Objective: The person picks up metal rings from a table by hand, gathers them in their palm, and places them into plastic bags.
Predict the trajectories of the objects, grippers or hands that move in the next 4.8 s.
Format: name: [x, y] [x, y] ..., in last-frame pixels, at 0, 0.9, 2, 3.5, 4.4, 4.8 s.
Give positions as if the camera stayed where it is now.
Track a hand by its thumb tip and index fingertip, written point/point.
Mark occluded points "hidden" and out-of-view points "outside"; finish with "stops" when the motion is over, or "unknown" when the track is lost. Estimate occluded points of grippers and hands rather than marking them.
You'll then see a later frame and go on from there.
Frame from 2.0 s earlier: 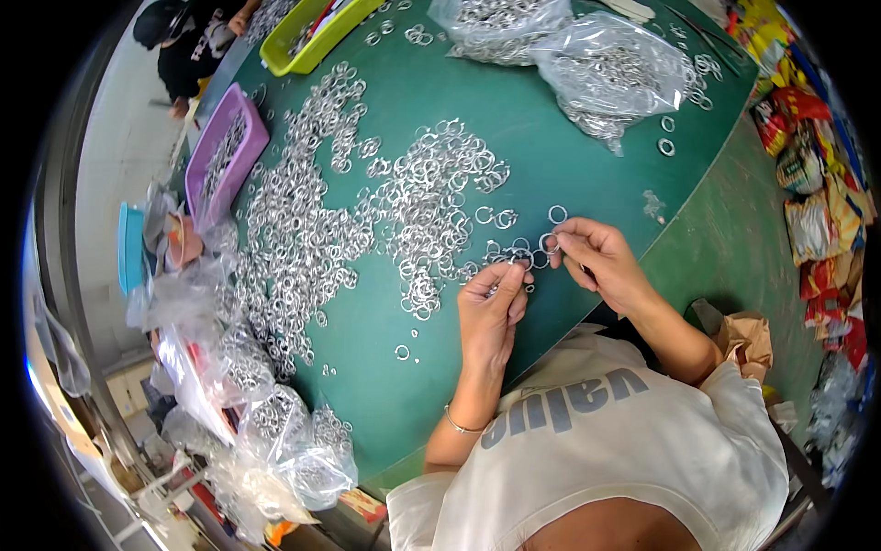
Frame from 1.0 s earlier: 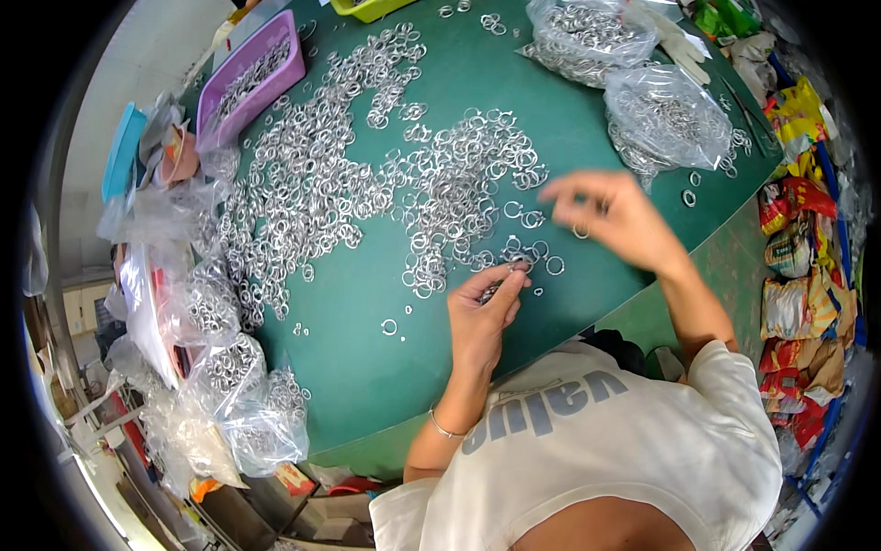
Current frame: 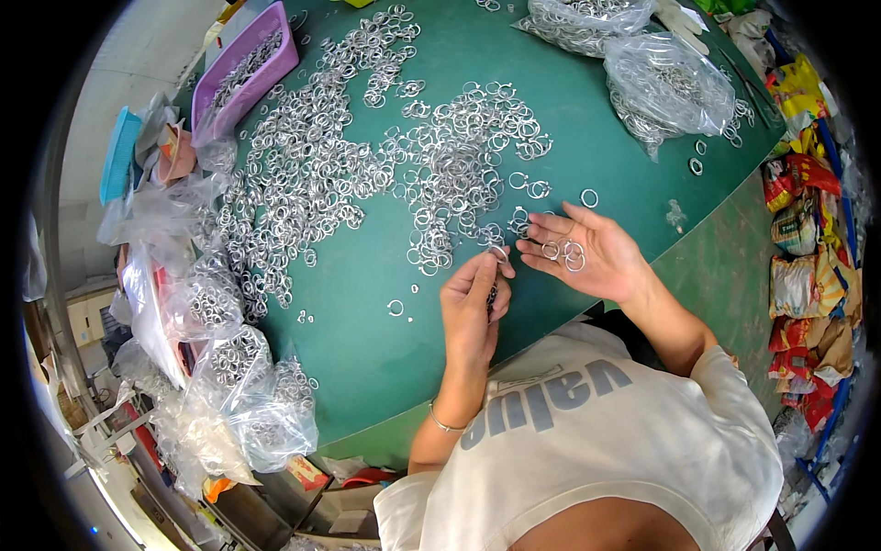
bunch of silver metal rings: [491, 293] [478, 300] [409, 346] [421, 323] [434, 302] [458, 298]
left hand: [488, 255]/[506, 252] [498, 276]/[513, 271] [417, 327]/[407, 314] [402, 299]/[407, 279] [423, 262]/[437, 267] [442, 252]/[461, 262]
right hand: [566, 201]/[532, 216] [508, 268]/[507, 257] [524, 240]/[510, 197] [516, 195]/[507, 175] [455, 271]/[450, 264] [453, 281]/[449, 272]

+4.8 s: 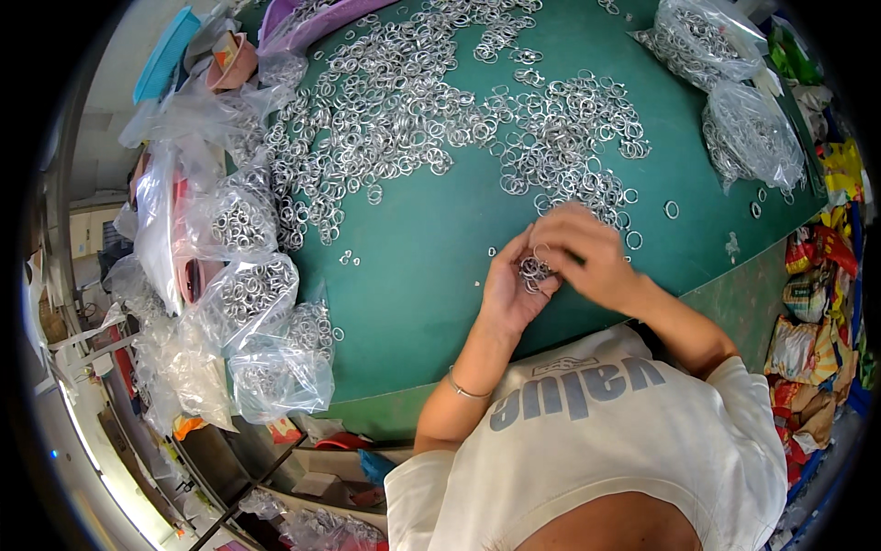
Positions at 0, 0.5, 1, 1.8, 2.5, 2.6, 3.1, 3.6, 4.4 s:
bunch of silver metal rings: [533, 273] [524, 276] [523, 294] [519, 275] [502, 260] [504, 261] [508, 263] [573, 257] hidden
few large silver rings: hidden hidden hidden hidden [531, 224] [534, 225] [566, 236] [677, 217] hidden
left hand: [526, 223]/[545, 237] [513, 233]/[537, 226] [526, 246]/[543, 248] [509, 232]/[531, 228] [518, 238]/[524, 226] [521, 241]/[528, 232] [529, 247]/[535, 244] [598, 249]/[597, 232] [577, 244]/[578, 227]
right hand: [542, 253]/[542, 242] [551, 213]/[549, 205] [546, 202]/[543, 188] [539, 242]/[537, 232] [542, 214]/[532, 222] [545, 216]/[533, 222] [556, 215]/[537, 226] [652, 204]/[654, 201] [615, 230]/[624, 219]

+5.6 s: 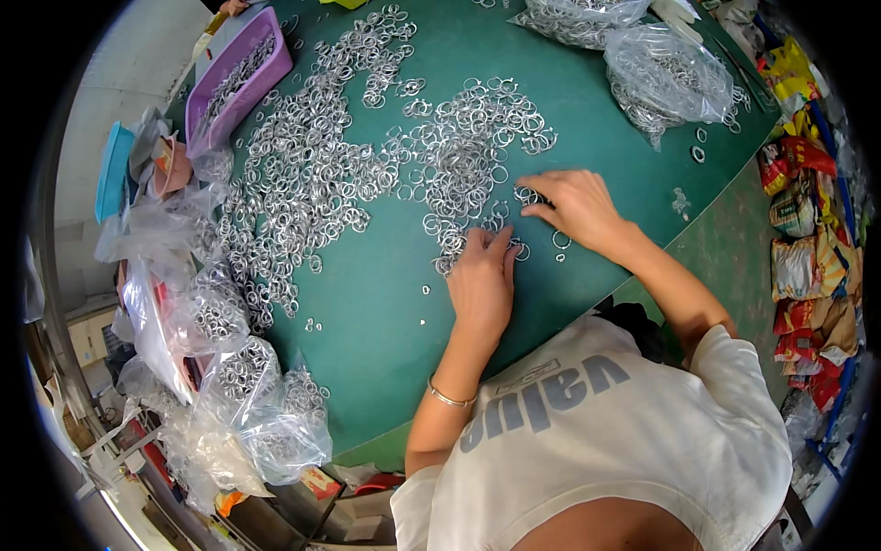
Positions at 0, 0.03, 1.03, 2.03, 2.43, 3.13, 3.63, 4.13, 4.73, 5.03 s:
bunch of silver metal rings: hidden hidden [501, 299] [483, 303] [502, 292] [308, 445] hidden hidden hidden hidden
handful of silver rings: hidden hidden hidden hidden hidden hidden hidden hidden [453, 182] [407, 206]
handful of silver rings: hidden hidden hidden hidden hidden hidden hidden hidden [491, 175] [516, 128]
left hand: [508, 247]/[503, 231] [509, 248]/[504, 231] [486, 254]/[524, 262] [457, 272]/[485, 261] [476, 252]/[502, 255] [276, 440]/[290, 441] [256, 477]/[254, 462] [349, 321]/[324, 298] [472, 199]/[467, 168] [412, 207]/[400, 189]
right hand: [531, 199]/[531, 182] [529, 199]/[529, 184] [539, 235]/[522, 239] [510, 248]/[507, 233] [550, 194]/[526, 223] [537, 215]/[537, 234] [547, 214]/[521, 218] [688, 60]/[685, 53] [500, 201]/[468, 164] [506, 138]/[503, 127]

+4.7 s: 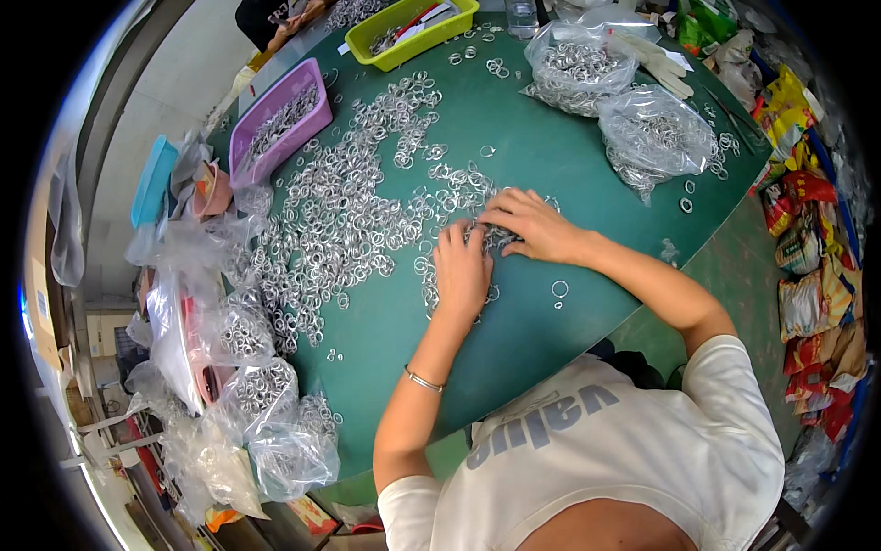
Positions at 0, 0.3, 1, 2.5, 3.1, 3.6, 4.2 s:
handful of silver rings: [468, 237] [427, 256] hidden hidden hidden hidden hidden
handful of silver rings: [501, 231] [523, 190] hidden hidden hidden hidden hidden
bunch of large silver rings: hidden hidden hidden [474, 256] [468, 258] [463, 260] [430, 301]
clump of silver rings: hidden hidden hidden [412, 331] [395, 357] [350, 367] [378, 386]
left hand: [484, 252]/[481, 225] [432, 257]/[422, 240] [476, 300]/[452, 262] [411, 332]/[393, 312] [398, 355]/[389, 346] [354, 373]/[340, 357] [387, 383]/[376, 375]
right hand: [508, 255]/[482, 221] [514, 199]/[513, 189] [493, 258]/[487, 242] [466, 247]/[462, 254] [443, 290]/[455, 279] [458, 250]/[464, 259] [407, 309]/[402, 309]

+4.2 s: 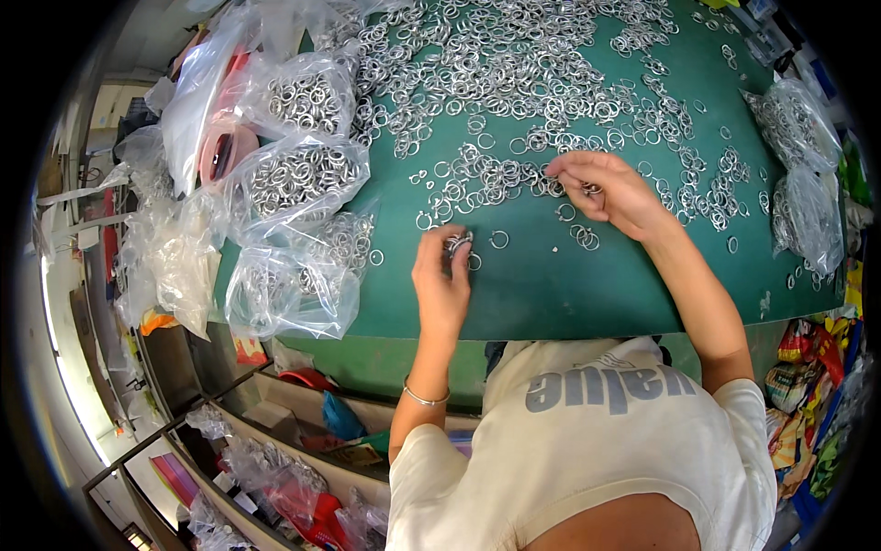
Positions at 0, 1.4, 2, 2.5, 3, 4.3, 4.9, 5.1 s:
bunch of large silver rings: [592, 190] hidden hidden [632, 173] hidden hidden hidden hidden
clump of silver rings: [489, 176] [490, 192] [497, 222] [492, 226] [459, 188] hidden hidden hidden
left hand: [466, 247]/[459, 231] [495, 228]/[499, 204] [481, 226]/[482, 199] [500, 222]/[497, 196] [464, 199]/[455, 159] [582, 190]/[587, 173] [631, 174]/[634, 136] [642, 222]/[655, 194]
right hand: [565, 181]/[548, 177] [566, 194]/[575, 184] [535, 153]/[536, 148] [632, 149]/[623, 154] [557, 220]/[560, 215] [680, 186]/[690, 180] [687, 192]/[689, 175] [647, 144]/[651, 135]

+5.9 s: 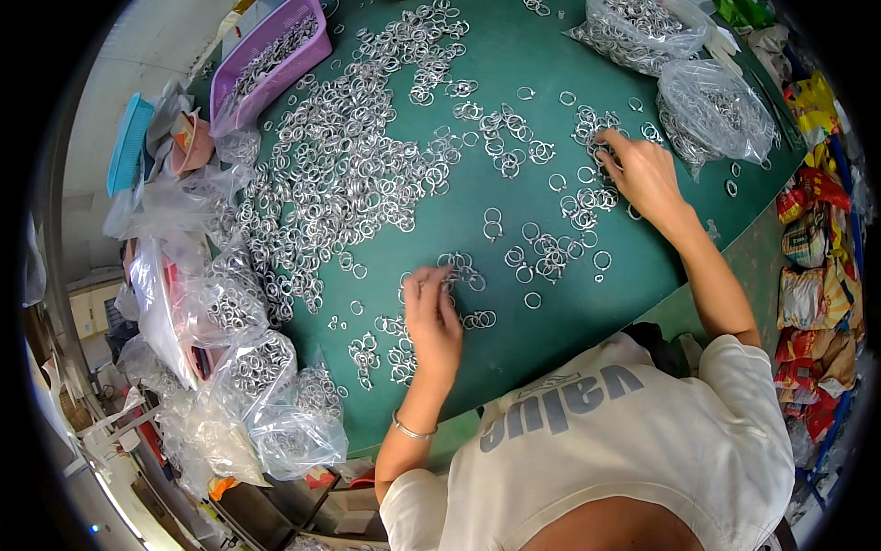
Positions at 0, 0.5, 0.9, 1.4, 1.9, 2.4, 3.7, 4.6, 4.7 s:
bunch of large silver rings: hidden [565, 217] [597, 177] [573, 145] [548, 117] hidden hidden hidden hidden
small handful of silver rings: hidden hidden hidden [548, 201] [500, 214] [462, 166] [526, 279] [553, 284] [557, 288]
left hand: [441, 291]/[447, 267] [441, 298]/[452, 259] [506, 183]/[496, 143] [543, 224]/[559, 207] [492, 211]/[516, 184] [464, 165]/[469, 141] [524, 245]/[541, 239] [529, 248]/[570, 244] [540, 253]/[571, 249]
right hand: [604, 157]/[603, 145] [548, 225]/[550, 220] [580, 158]/[566, 159] [545, 118]/[548, 116] [544, 107]/[556, 122] [585, 103]/[588, 111] [568, 101]/[572, 98] [579, 275]/[556, 254] [584, 277]/[562, 258]

